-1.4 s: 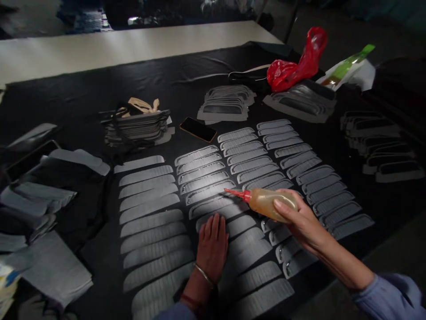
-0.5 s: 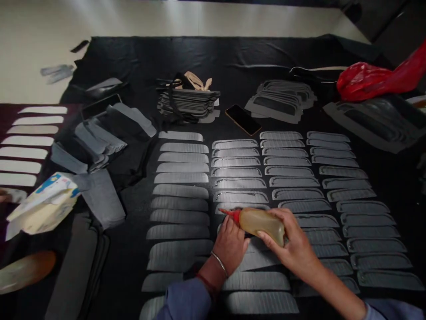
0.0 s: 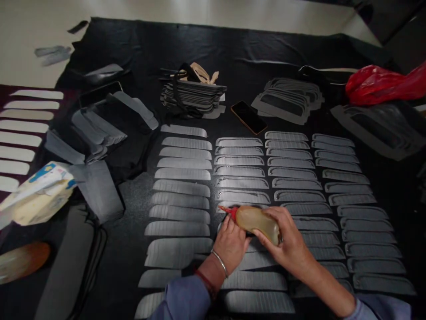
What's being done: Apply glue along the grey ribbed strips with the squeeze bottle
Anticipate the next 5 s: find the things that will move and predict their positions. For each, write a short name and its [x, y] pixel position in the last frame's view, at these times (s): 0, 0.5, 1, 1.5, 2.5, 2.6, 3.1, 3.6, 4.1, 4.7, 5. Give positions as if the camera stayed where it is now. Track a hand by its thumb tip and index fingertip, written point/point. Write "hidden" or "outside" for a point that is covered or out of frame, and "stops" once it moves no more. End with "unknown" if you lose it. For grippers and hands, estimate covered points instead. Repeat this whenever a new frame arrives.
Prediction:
glue squeeze bottle with red nozzle: [255, 221] [262, 221] [278, 225] [295, 230] [322, 247] [323, 248] [339, 243] [361, 279] [359, 303] [290, 251] [270, 248]
left hand: [249, 237]/[247, 220] [249, 237]/[247, 218] [250, 234]/[248, 216] [252, 234]/[250, 215] [253, 234]/[250, 215] [254, 235]/[250, 215] [251, 234]/[250, 215] [251, 245]/[251, 227] [248, 255]/[246, 235] [249, 253]/[245, 233] [249, 251]/[241, 231]
right hand: [258, 228]/[262, 214] [266, 229]/[269, 213] [281, 232]/[285, 217] [296, 239]/[304, 223] [324, 256]/[336, 241] [325, 258]/[336, 243] [356, 250]/[344, 238] [383, 290]/[374, 271] outside/[380, 299] [300, 257]/[301, 236] [274, 255]/[281, 235]

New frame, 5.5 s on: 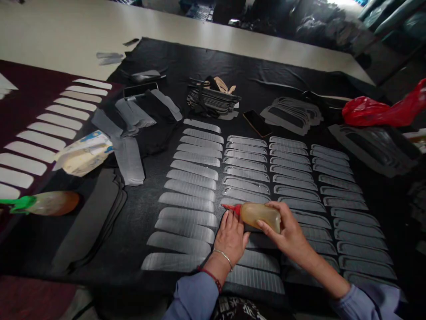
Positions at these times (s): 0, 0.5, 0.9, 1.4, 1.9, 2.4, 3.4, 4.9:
glue squeeze bottle with red nozzle: [258, 216] [256, 211] [261, 212] [276, 218] [293, 225] [309, 234] [311, 223] [337, 249]
left hand: [249, 233]/[242, 215] [249, 232]/[242, 213] [250, 231]/[243, 213] [249, 230]/[245, 213] [248, 229]/[246, 213] [246, 229]/[245, 213] [247, 229]/[245, 213] [246, 234]/[250, 224]
right hand: [261, 220]/[265, 207] [259, 216]/[263, 203] [263, 218]/[267, 204] [280, 224]/[282, 211] [296, 232]/[300, 219] [310, 240]/[317, 227] [319, 226]/[320, 218] [346, 252]/[349, 245]

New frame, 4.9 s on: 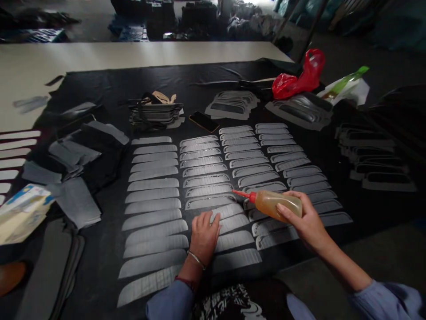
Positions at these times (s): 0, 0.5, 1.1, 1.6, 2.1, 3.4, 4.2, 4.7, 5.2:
glue squeeze bottle with red nozzle: [276, 204] [271, 205] [265, 202] [259, 201] [237, 208] [214, 212] [234, 211] [252, 212] [264, 215]
left hand: [217, 224]/[218, 215] [210, 224]/[217, 214] [211, 222]/[215, 214] [207, 221]/[211, 213] [220, 232]/[214, 217] stops
right hand: [278, 205]/[284, 197] [275, 205]/[280, 197] [267, 202]/[273, 194] [261, 202]/[267, 194] [239, 210]/[244, 197] [219, 216]/[214, 204] [240, 216]/[235, 203] [258, 217]/[253, 204] [269, 220]/[266, 206]

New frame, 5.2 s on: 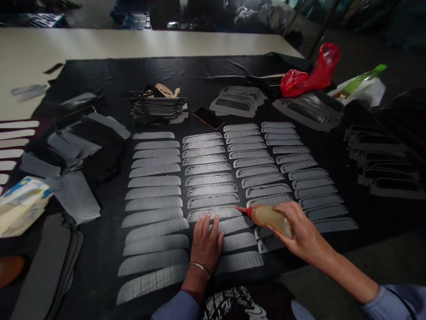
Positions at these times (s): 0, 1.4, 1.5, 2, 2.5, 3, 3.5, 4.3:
glue squeeze bottle with red nozzle: [270, 219] [271, 216] [268, 217] [233, 229] [223, 232] [228, 229] [229, 229] [254, 230]
left hand: [219, 232]/[218, 218] [216, 234]/[220, 226] [214, 235]/[220, 227] [221, 250]/[219, 236] [220, 250]/[219, 237] [220, 249]/[219, 235] [220, 249]/[219, 235] [229, 245]/[225, 230]
right hand: [275, 225]/[273, 210] [275, 216]/[278, 206] [271, 217]/[275, 206] [237, 233]/[239, 217] [228, 236]/[226, 222] [234, 233]/[230, 220] [234, 234]/[230, 220] [259, 237]/[255, 222]

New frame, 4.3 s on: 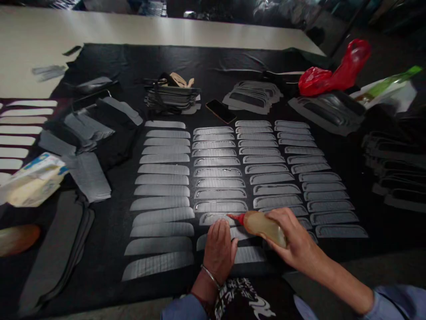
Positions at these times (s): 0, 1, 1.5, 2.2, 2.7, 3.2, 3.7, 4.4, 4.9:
glue squeeze bottle with red nozzle: [262, 226] [288, 234] [299, 244] [268, 229] [242, 223] [281, 213] [284, 220] [246, 237] [232, 242]
left hand: [233, 238]/[231, 224] [238, 239]/[238, 224] [238, 239]/[238, 225] [240, 240]/[237, 224] [241, 242]/[235, 228] [235, 245]/[233, 232] [224, 241]/[231, 233] [228, 258]/[228, 241] [227, 258]/[229, 247]
right hand: [267, 233]/[265, 218] [292, 241]/[292, 225] [303, 252]/[306, 235] [271, 235]/[271, 221] [247, 228]/[247, 214] [287, 214]/[289, 205] [291, 219]/[292, 210] [250, 240]/[253, 224] [237, 246]/[236, 231]

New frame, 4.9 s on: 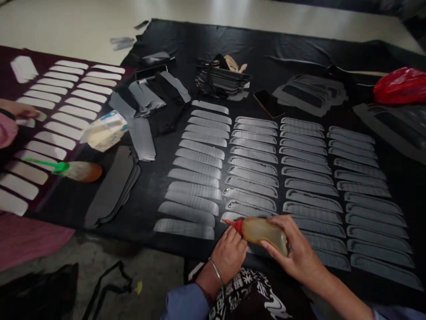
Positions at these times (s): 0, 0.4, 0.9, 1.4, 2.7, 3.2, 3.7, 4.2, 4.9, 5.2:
glue squeeze bottle with red nozzle: [262, 233] [263, 230] [273, 233] [291, 240] [327, 262] [337, 276] [339, 271] [327, 256] [271, 248] [262, 252]
left hand: [246, 247]/[249, 238] [246, 246]/[250, 233] [245, 245]/[250, 232] [246, 244]/[250, 232] [253, 245]/[258, 232] [253, 244]/[258, 232] [253, 245]/[258, 232] [250, 247]/[254, 240] [242, 260]/[243, 248] [240, 261]/[242, 251]
right hand: [266, 239]/[268, 224] [267, 235]/[268, 221] [279, 240]/[279, 225] [295, 249]/[295, 233] [331, 274]/[337, 256] [342, 288]/[348, 270] [344, 277]/[356, 266] [331, 260]/[340, 249] [276, 255]/[279, 239] [266, 260]/[267, 243]

